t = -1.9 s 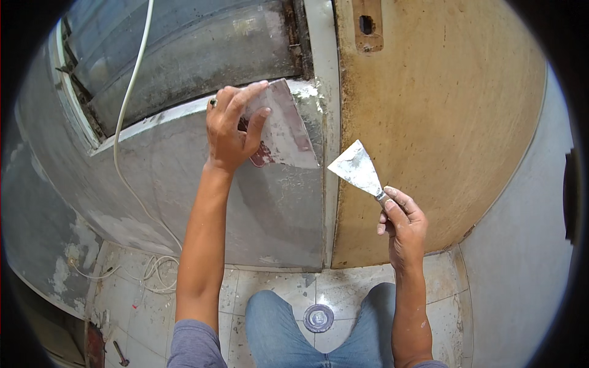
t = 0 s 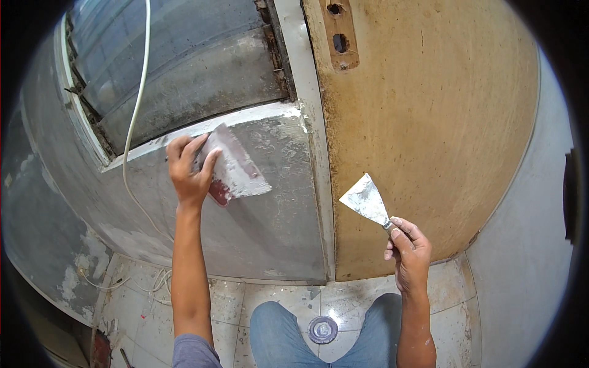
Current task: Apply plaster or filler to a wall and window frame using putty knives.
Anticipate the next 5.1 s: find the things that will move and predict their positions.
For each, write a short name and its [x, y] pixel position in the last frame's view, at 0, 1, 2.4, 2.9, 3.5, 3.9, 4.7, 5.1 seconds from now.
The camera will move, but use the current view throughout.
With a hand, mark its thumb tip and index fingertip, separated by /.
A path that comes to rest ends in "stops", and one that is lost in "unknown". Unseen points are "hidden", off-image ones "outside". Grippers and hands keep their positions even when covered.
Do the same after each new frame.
wide red plastic scraper: [230, 167] [170, 339] [132, 308] [138, 314] [139, 314] [154, 279] [157, 297] [210, 262]
metal putty knife: [375, 211] [307, 218] [297, 172] [291, 157] [284, 154] [324, 210] [336, 179] [381, 181]
left hand: [216, 151]/[206, 137] [142, 327]/[146, 330] [125, 285]/[128, 291] [129, 291]/[130, 298] [128, 293]/[131, 299] [146, 256]/[151, 266] [148, 272]/[156, 284] [189, 234]/[197, 240]
right hand: [396, 230]/[392, 221] [314, 244]/[318, 235] [291, 184]/[298, 185] [281, 164]/[296, 175] [270, 166]/[292, 180] [319, 231]/[334, 232] [341, 191]/[345, 192] [426, 194]/[424, 192]

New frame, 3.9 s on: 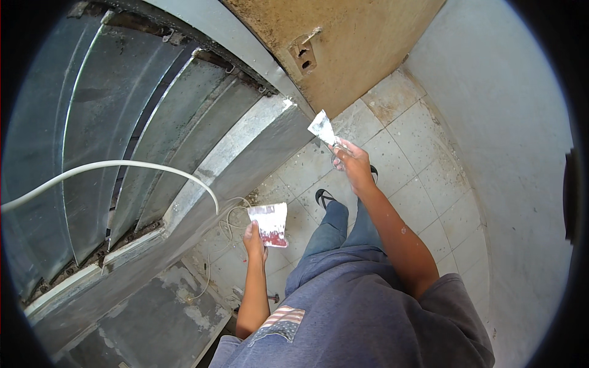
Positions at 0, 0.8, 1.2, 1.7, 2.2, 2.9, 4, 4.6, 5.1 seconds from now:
wide red plastic scraper: [269, 224] [278, 229] [295, 189] [285, 138] [283, 127] [284, 119] stops
metal putty knife: [328, 135] [321, 115] [351, 120] [362, 126] [337, 118] [328, 108] [316, 102] stops
left hand: [253, 223]/[259, 222] [262, 226]/[269, 226] [274, 189]/[276, 187] [280, 140]/[273, 140] [274, 133]/[267, 131] [276, 125]/[269, 123] stops
right hand: [336, 149]/[336, 139] [330, 125]/[327, 117] [374, 127]/[370, 114] [383, 118]/[382, 117] [359, 109]/[357, 111] [344, 97]/[344, 98] [325, 89]/[328, 92] [323, 85]/[326, 90] [327, 84]/[329, 89]

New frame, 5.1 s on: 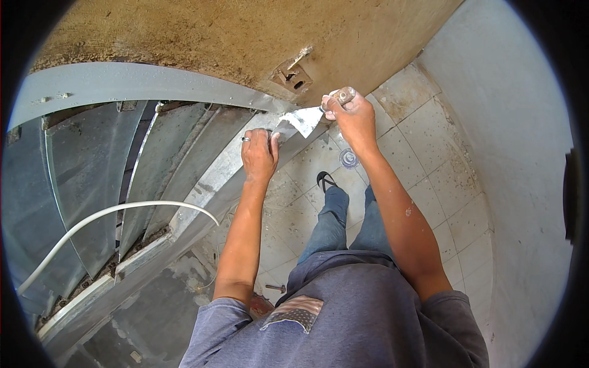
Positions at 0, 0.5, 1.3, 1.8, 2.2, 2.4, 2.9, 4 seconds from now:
wide red plastic scraper: [282, 132] [282, 131] [283, 133] [282, 132] [282, 132] [283, 132] [283, 133] [278, 150]
metal putty knife: [313, 115] [328, 121] [318, 116] [315, 115] [313, 114] [314, 114] [315, 118] [339, 146]
left hand: [277, 136]/[268, 136] [277, 137]/[268, 137] [273, 137]/[264, 138] [272, 137]/[264, 139] [273, 137]/[264, 139] [274, 137]/[265, 139] [274, 137]/[265, 138] [268, 158]/[261, 161]
right hand: [326, 98]/[330, 102] [352, 106]/[351, 106] [328, 102]/[331, 106] [324, 101]/[328, 106] [323, 100]/[327, 105] [323, 102]/[328, 105] [326, 106]/[330, 106] [364, 142]/[361, 142]

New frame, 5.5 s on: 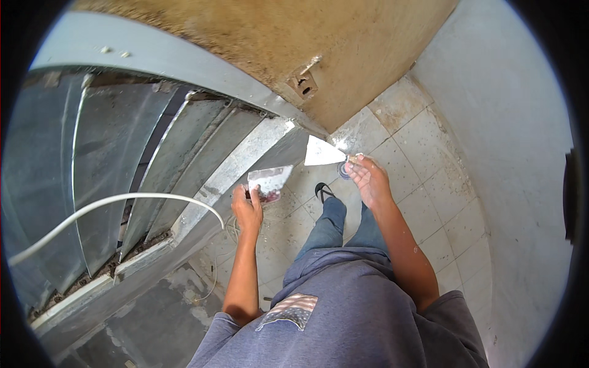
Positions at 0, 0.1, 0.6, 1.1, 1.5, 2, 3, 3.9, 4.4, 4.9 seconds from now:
wide red plastic scraper: [269, 183] [272, 187] [283, 199] [294, 198] [325, 230] [307, 256] [297, 194] [267, 184] [269, 206] [271, 215]
metal putty knife: [332, 155] [329, 155] [313, 168] [334, 157] [341, 175] [341, 202] [344, 188] [327, 167] [314, 132] [310, 134]
left hand: [255, 186]/[250, 192] [256, 190]/[253, 197] [263, 200]/[265, 203] [261, 193]/[266, 187] [287, 213]/[297, 199] [271, 229]/[282, 218] [289, 204]/[283, 197] [266, 199]/[266, 189] [255, 205]/[254, 200] [257, 214]/[255, 209]
right hand: [362, 157]/[358, 157] [360, 161]/[355, 160] [331, 193]/[326, 178] [342, 193]/[339, 167] [353, 206]/[343, 185] [378, 196]/[348, 204] [366, 208]/[359, 184] [348, 187]/[343, 169] [327, 152]/[323, 136] [321, 153]/[316, 138]

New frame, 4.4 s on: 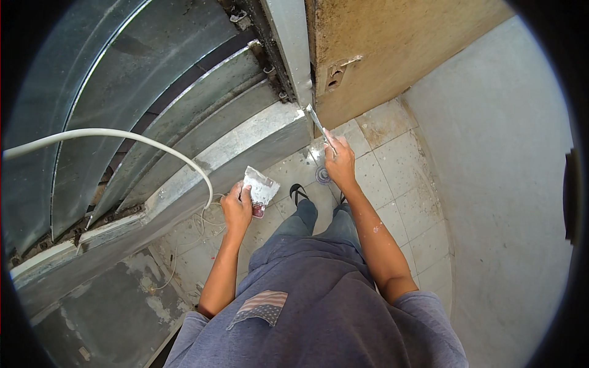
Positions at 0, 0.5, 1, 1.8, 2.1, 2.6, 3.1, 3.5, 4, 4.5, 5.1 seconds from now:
wide red plastic scraper: [260, 190] [259, 201] [256, 204] [255, 206] [254, 206] [250, 209] stops
left hand: [247, 187]/[245, 182] [246, 197]/[243, 193] [244, 199]/[242, 196] [243, 200]/[241, 198] [241, 199]/[240, 198] stops
right hand: [328, 147]/[326, 132] [321, 147]/[320, 132] [318, 149]/[318, 133] [318, 154]/[318, 135] [319, 152]/[319, 135] [322, 151]/[321, 137] [317, 151]/[314, 138] [318, 154]/[315, 142] [318, 150]/[315, 137] [321, 153]/[317, 141] [320, 154]/[316, 142]

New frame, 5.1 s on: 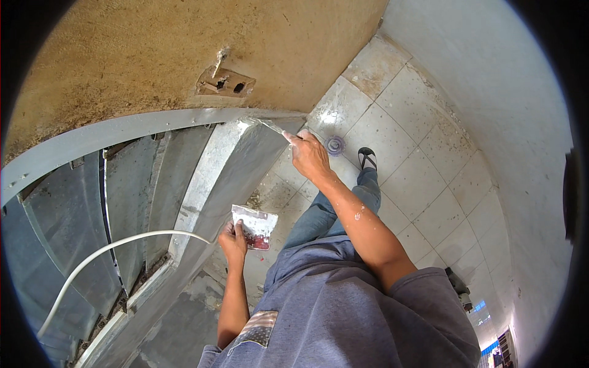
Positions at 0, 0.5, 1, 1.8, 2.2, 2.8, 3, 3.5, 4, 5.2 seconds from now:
wide red plastic scraper: [254, 227] [254, 225] [250, 227] [240, 239] [241, 238] [240, 241] [239, 242] [238, 243] [239, 242] [243, 240]
metal putty knife: [278, 130] [280, 137] [286, 143] [275, 132] [270, 136] [262, 144] [259, 144] [253, 157] [260, 148] [259, 163]
left hand: [238, 222]/[240, 224] [237, 219]/[239, 221] [235, 223]/[236, 223] [225, 235]/[226, 234] [228, 234]/[229, 234] [227, 238]/[227, 237] [226, 238]/[227, 238] [225, 238]/[226, 241] [226, 238]/[226, 241] [230, 236]/[230, 237]
right hand: [296, 147]/[287, 135] [297, 156]/[289, 143] [293, 155]/[292, 144] [281, 142]/[280, 134] [277, 148]/[278, 137] [268, 161]/[270, 149] [265, 165]/[267, 152] [264, 175]/[264, 164] [268, 167]/[269, 155] [270, 182]/[268, 170]

